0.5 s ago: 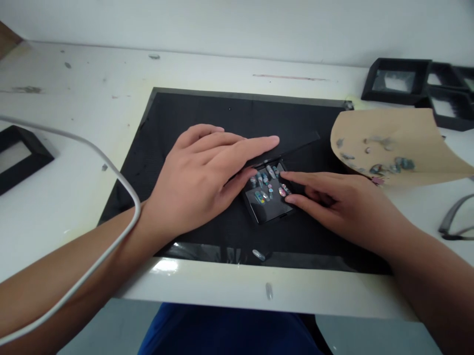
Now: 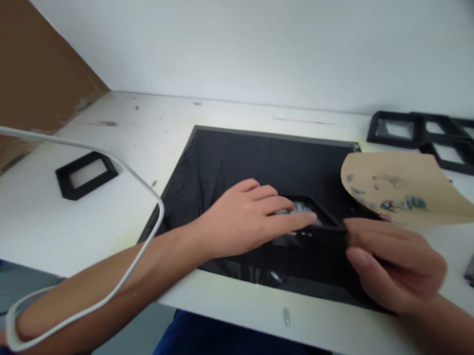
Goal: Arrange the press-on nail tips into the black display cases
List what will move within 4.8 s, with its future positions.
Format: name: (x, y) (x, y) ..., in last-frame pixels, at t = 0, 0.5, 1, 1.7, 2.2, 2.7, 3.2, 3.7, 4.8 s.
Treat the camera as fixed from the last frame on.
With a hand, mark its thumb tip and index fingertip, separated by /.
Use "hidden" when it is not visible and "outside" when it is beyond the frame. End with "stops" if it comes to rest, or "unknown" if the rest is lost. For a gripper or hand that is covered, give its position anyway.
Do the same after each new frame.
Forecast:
black hinged display case with nail tips: (305, 216) (295, 214) (297, 218) (2, 125) (20, 151) (24, 152) (33, 143) (21, 144) hidden
empty black hinged display case: (87, 175) (87, 175) (87, 175) (87, 175) (87, 175) (87, 175) (87, 175) (129, 158) (366, 232)
left hand: (292, 221)/(311, 213) (288, 253)/(303, 224) (292, 224)/(300, 225) (39, 131)/(12, 121) (47, 154)/(24, 146) (58, 155)/(38, 144) (74, 152)/(59, 139) (144, 168)/(127, 141) (356, 280)/(382, 176)
right hand: (339, 238)/(371, 274) (299, 243)/(301, 252) (305, 247)/(306, 247) (341, 245)/(305, 231) (349, 216)/(318, 220) (336, 219)/(310, 224) (326, 226)/(307, 228) (322, 233)/(304, 228) (397, 261)/(351, 227)

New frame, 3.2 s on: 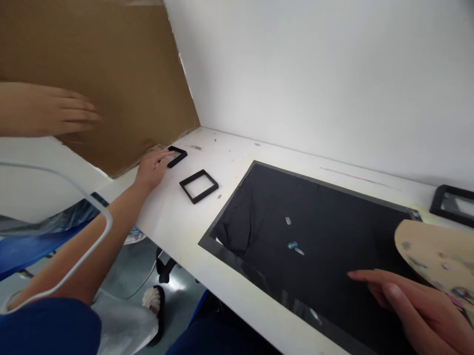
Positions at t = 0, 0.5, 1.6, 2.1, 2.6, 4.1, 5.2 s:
empty black hinged display case: (199, 185) (211, 174) (411, 288) outside (429, 288) (392, 303) outside
left hand: (180, 162)/(176, 153) (221, 184)/(214, 163) (408, 334)/(429, 241) outside/(442, 253) (451, 353)/(380, 217) outside/(430, 245) outside
right hand: (377, 279)/(353, 279) (372, 285)/(349, 277) (448, 316)/(402, 279) unknown

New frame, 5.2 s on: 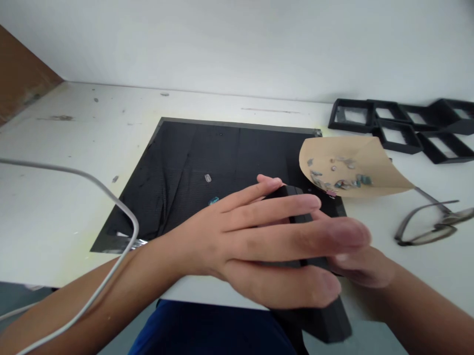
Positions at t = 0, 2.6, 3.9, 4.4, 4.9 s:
empty black hinged display case: (307, 261) hidden (229, 177) (228, 185) (228, 185)

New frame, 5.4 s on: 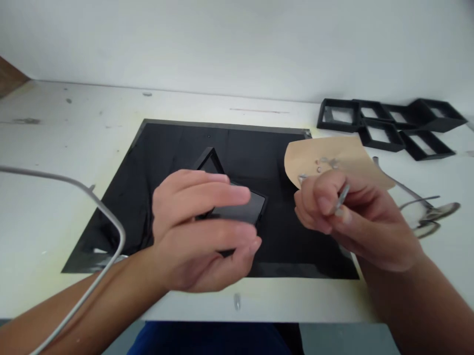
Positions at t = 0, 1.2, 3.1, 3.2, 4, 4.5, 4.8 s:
gray-blue press-on nail tip: (342, 196) (266, 222) hidden hidden hidden hidden hidden
left hand: (247, 218)/(254, 223) (281, 233)/(275, 222) unknown
right hand: (329, 209)/(326, 218) (268, 220)/(264, 230) (287, 216)/(297, 232) (292, 212)/(304, 230) (303, 198)/(308, 213) (303, 198)/(308, 217) (307, 197)/(308, 214)

